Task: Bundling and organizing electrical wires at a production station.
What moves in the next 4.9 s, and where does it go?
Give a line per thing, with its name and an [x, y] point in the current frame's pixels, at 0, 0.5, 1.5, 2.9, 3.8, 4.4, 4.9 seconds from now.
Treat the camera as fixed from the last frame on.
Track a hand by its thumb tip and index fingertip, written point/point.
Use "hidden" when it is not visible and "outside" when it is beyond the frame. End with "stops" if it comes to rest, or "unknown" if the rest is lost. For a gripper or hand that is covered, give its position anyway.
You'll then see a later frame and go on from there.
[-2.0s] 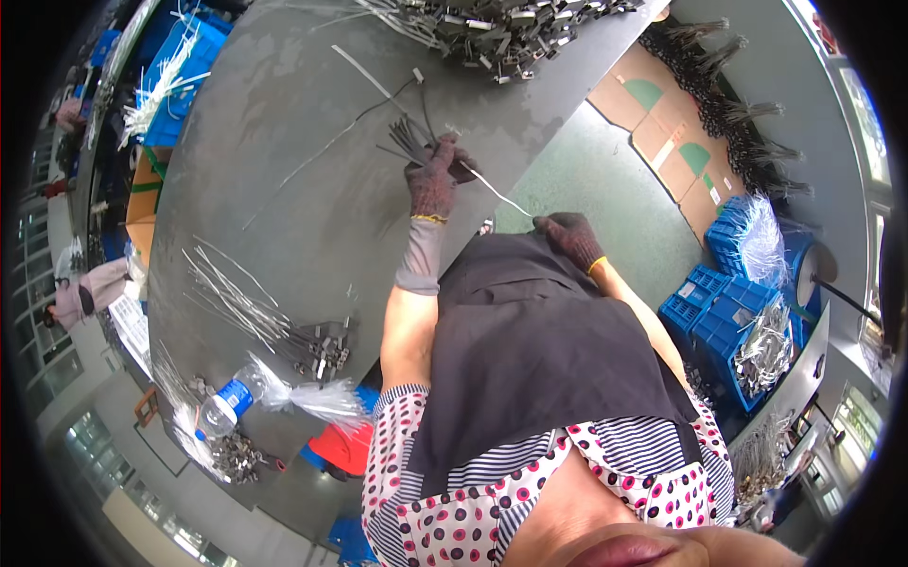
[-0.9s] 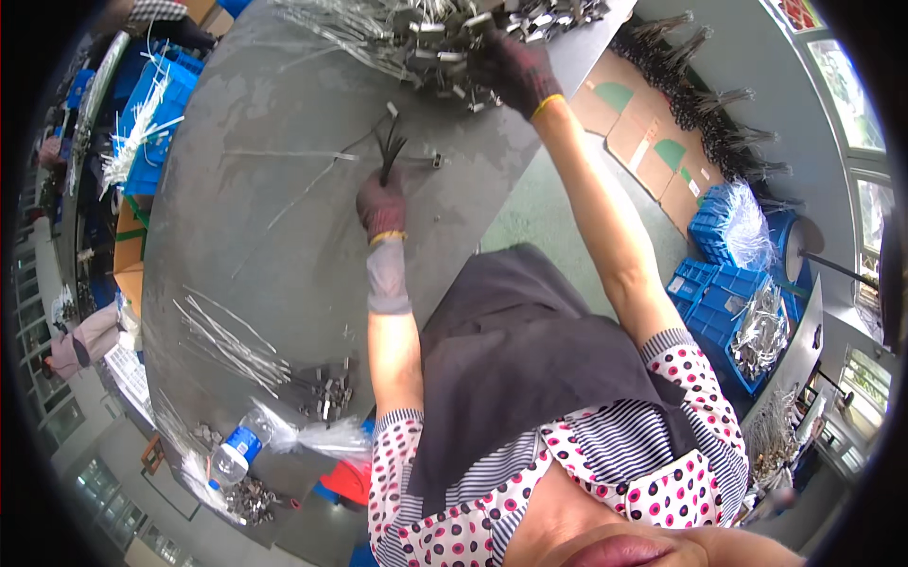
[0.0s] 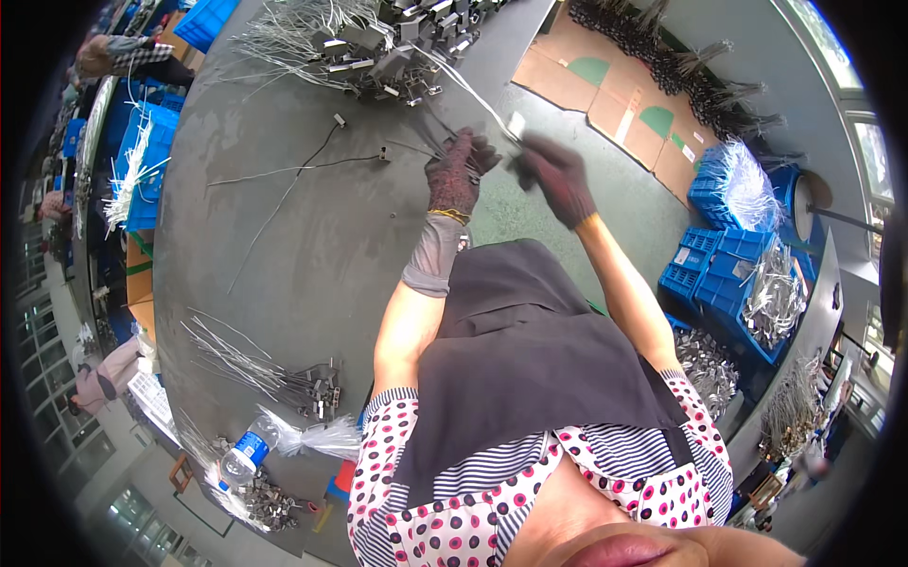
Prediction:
bunch of thin black sleeves: [437, 139] [447, 115] [425, 142] [312, 135] [353, 168] [355, 182] [362, 165]
white wire with metal connector: [463, 85] [480, 103] [450, 124] [325, 119] [413, 165] [520, 189] [480, 191]
white wire with metal connector: [458, 81] [475, 103] [450, 113] [300, 129] [294, 142] stops
left hand: [465, 136]/[472, 134] [484, 109]/[490, 103] [451, 132]/[462, 131] [318, 128]/[325, 132] [379, 150]/[390, 148] [381, 164]/[387, 163] [391, 151]/[400, 141]
right hand: [526, 152]/[515, 142] [551, 196]/[553, 209] [508, 194]/[511, 195] [387, 152]/[410, 160] [572, 262]/[580, 267] [600, 260]/[602, 262] [614, 272]/[615, 274]

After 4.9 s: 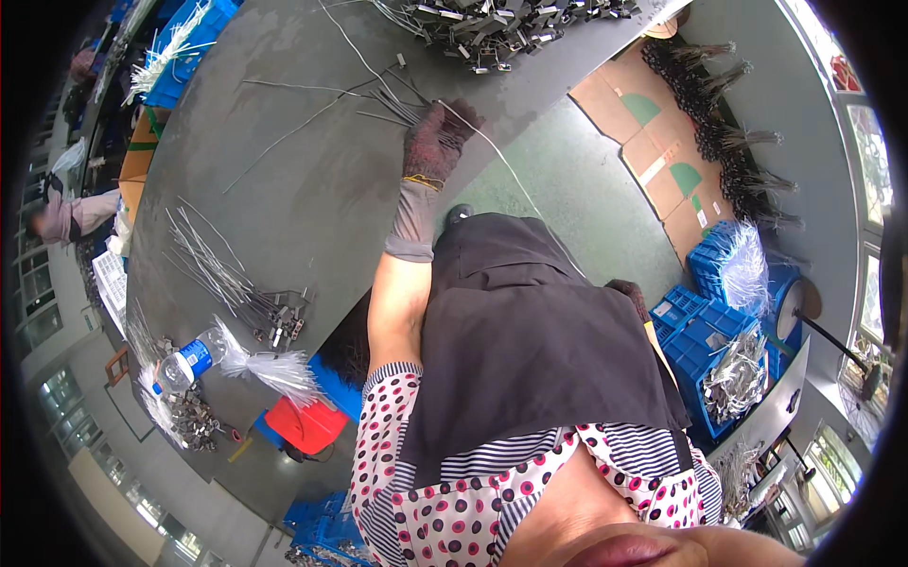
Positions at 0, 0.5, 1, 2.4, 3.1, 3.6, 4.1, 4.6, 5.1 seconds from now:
bunch of thin black sleeves: [403, 111] [382, 132] [382, 160] [357, 122] [399, 126] [349, 120] [406, 126] [415, 120] [333, 124]
white wire with metal connector: [511, 172] [492, 174] [454, 238] [296, 94] stops
white wire with metal connector: [357, 52] [357, 52] [357, 52] [352, 61] [436, 133] [468, 170] [441, 141] [339, 80] [297, 106]
left hand: [436, 107]/[447, 101] [412, 122]/[424, 116] [421, 165]/[434, 160] [375, 129]/[379, 134] [434, 117]/[441, 115] [378, 101]/[391, 107] [434, 128]/[447, 132] [436, 132]/[437, 135] [338, 134]/[340, 149]
right hand: [603, 293]/[603, 295] [600, 296]/[601, 293] [559, 261]/[563, 260] [394, 108]/[412, 99] [539, 248]/[531, 242] [583, 296]/[577, 292] [525, 231]/[519, 229] [434, 102]/[437, 121] [361, 160]/[369, 150]

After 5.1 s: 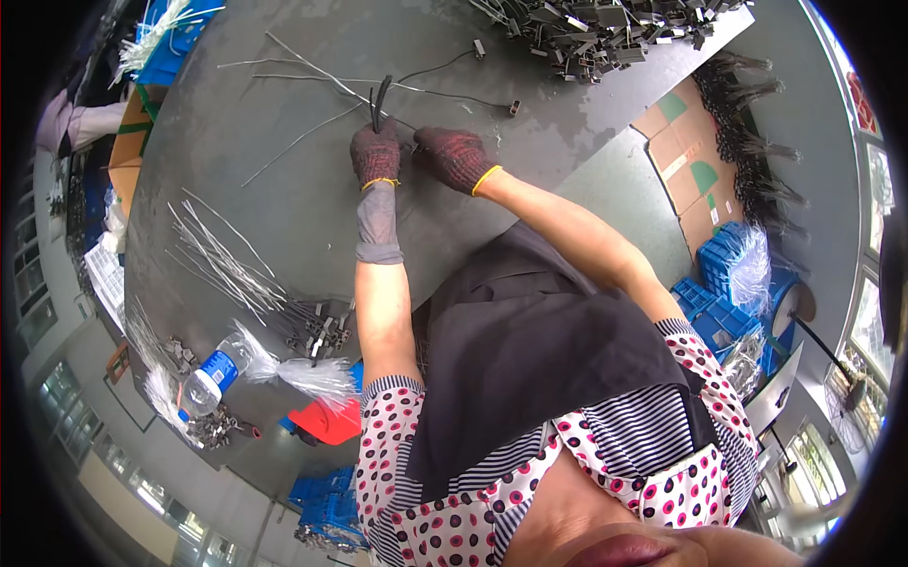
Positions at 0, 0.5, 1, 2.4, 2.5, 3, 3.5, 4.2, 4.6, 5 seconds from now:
bunch of thin black sleeves: [379, 108] [348, 127] [432, 116] [478, 119] [488, 117] [515, 116] [472, 109] [540, 104] [513, 120] [540, 147]
white wire with metal connector: [343, 88] [376, 87] stops
white wire with metal connector: hidden hidden hidden [557, 164] [555, 156] [415, 50] [399, 58] stops
white wire with metal connector: hidden hidden hidden hidden hidden hidden [592, 34] [592, 187] [571, 177] [465, 42]
left hand: [386, 121]/[384, 136] [370, 133]/[372, 147] [477, 117]/[476, 111] [524, 107]/[528, 103] [533, 113]/[538, 109] [545, 126]/[546, 122] [511, 111]/[522, 114] [584, 114]/[588, 102] [555, 125]/[560, 116] [569, 161]/[570, 157]
right hand: [419, 156]/[427, 144] [522, 100]/[521, 90] [604, 82]/[605, 47] [632, 267]/[630, 273] [629, 258]/[626, 264] [563, 93]/[554, 94] [628, 85]/[617, 72] [624, 316]/[621, 320] [627, 291]/[625, 298] [586, 136]/[567, 140]

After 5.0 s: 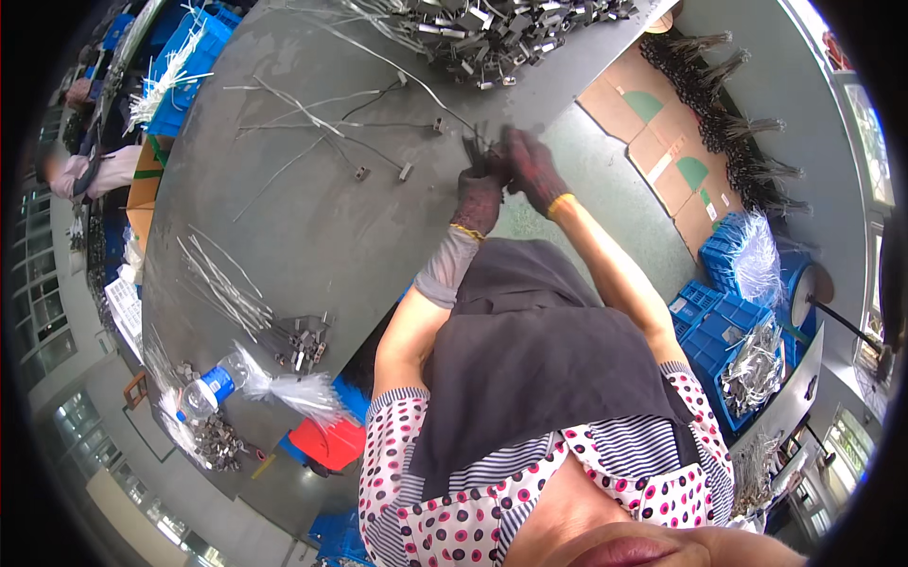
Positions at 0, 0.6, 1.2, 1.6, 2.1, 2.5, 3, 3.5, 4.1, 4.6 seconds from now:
bunch of thin black sleeves: [475, 153] [409, 140] [509, 115] [483, 123] [403, 130] [371, 138] [396, 147] [430, 127] [386, 110] [491, 100]
white wire with metal connector: [404, 74] [375, 70] stops
white wire with metal connector: hidden hidden [551, 133] [547, 182] [536, 204] [499, 195] [463, 156] [388, 96] [356, 84] [356, 84]
white wire with metal connector: hidden hidden hidden hidden hidden hidden hidden hidden [501, 23] [532, 123]
left hand: [503, 161]/[508, 160] [434, 138]/[446, 138] [546, 136]/[551, 124] [521, 128]/[528, 119] [439, 120]/[452, 118] [399, 129]/[411, 129] [433, 134]/[448, 134] [458, 122]/[463, 135] [428, 110]/[434, 103] [530, 114]/[535, 109]
right hand: [508, 132]/[503, 143] [517, 17]/[506, 31] [608, 265]/[601, 264] [611, 315]/[611, 321] [622, 311]/[623, 321] [608, 288]/[613, 299] [559, 232]/[569, 244] [470, 98]/[461, 119] [508, 54]/[504, 56] [599, 270]/[595, 272]

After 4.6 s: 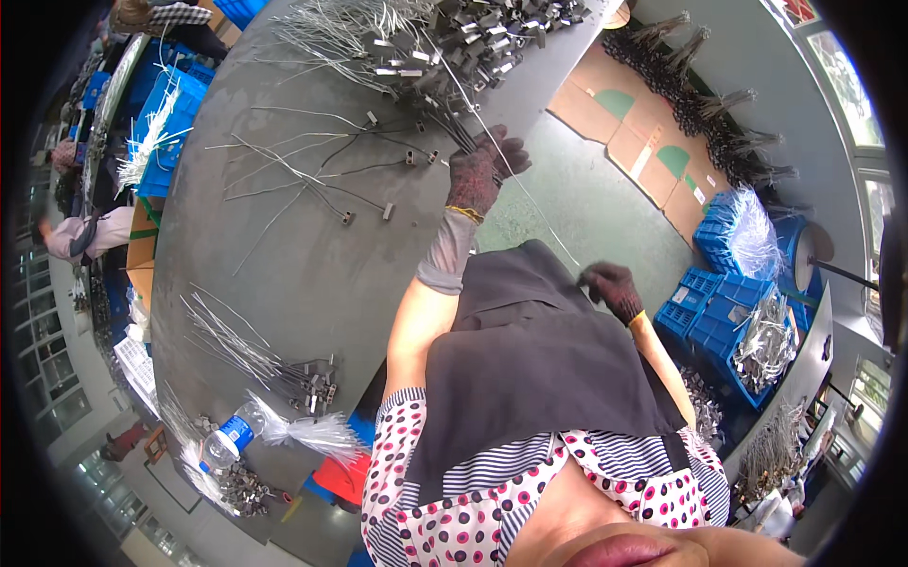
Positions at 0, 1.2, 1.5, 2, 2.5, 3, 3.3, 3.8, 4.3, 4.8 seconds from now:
bunch of thin black sleeves: [454, 130] [436, 186] [383, 188] [387, 204] [437, 136] [423, 144] [366, 164] [359, 192] [367, 202] [358, 199]
white wire with metal connector: [497, 146] [343, 143] [331, 145] stops
white wire with metal connector: hidden hidden hidden [423, 41] [496, 119] [525, 194] [498, 216] [496, 221] [488, 213] [465, 220]
left hand: [493, 137]/[498, 132] [484, 201]/[481, 188] [402, 183]/[408, 189] [415, 194]/[425, 186] [478, 142]/[491, 137] [468, 137]/[480, 127] [400, 155]/[408, 139] [397, 180]/[409, 166] [400, 189]/[407, 184] [397, 183]/[405, 181]
right hand: [588, 277]/[585, 279] [469, 151]/[475, 164] [437, 80]/[456, 81] [440, 69]/[442, 69] [552, 228]/[546, 228] [607, 323]/[606, 326] [614, 315]/[612, 319] [618, 301]/[616, 303] [593, 285]/[586, 284] [565, 282]/[556, 277]

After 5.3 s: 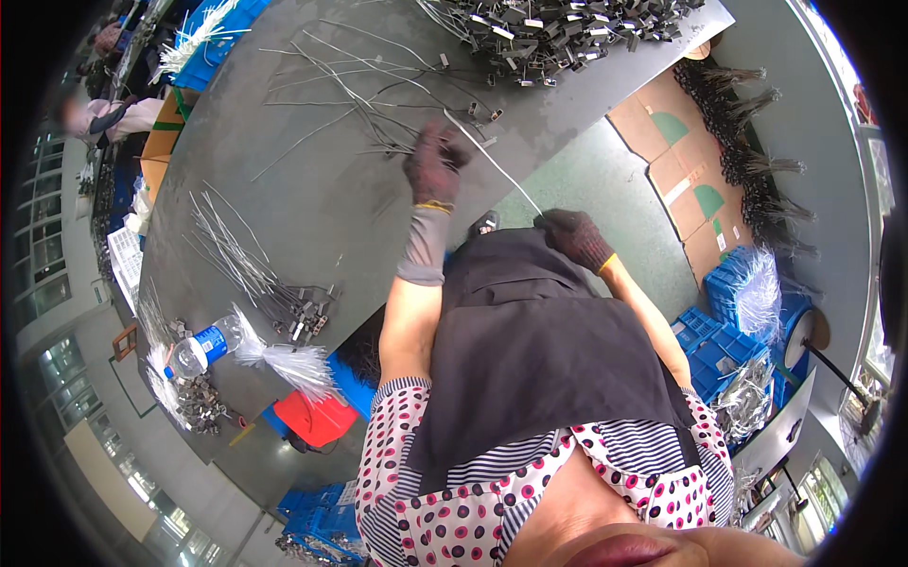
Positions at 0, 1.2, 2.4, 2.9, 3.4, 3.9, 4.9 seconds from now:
bunch of thin black sleeves: [397, 142] [412, 118] [501, 117] [459, 111] [422, 123] [373, 122] [438, 112]
white wire with metal connector: [485, 153] [406, 84] hidden hidden hidden hidden hidden
white wire with metal connector: hidden hidden [553, 122] [554, 192] [516, 162] [497, 164] [408, 60]
left hand: [432, 127]/[441, 130] [442, 118]/[448, 117] [519, 136]/[528, 136] [500, 107]/[509, 103] [464, 112]/[474, 108] [411, 114]/[418, 104] [475, 125]/[476, 117]
right hand: [551, 232]/[538, 226] [499, 148]/[499, 145] [592, 212]/[586, 204] [603, 326]/[602, 329] [599, 281]/[601, 288] [600, 276]/[603, 285] [549, 52]/[545, 54]

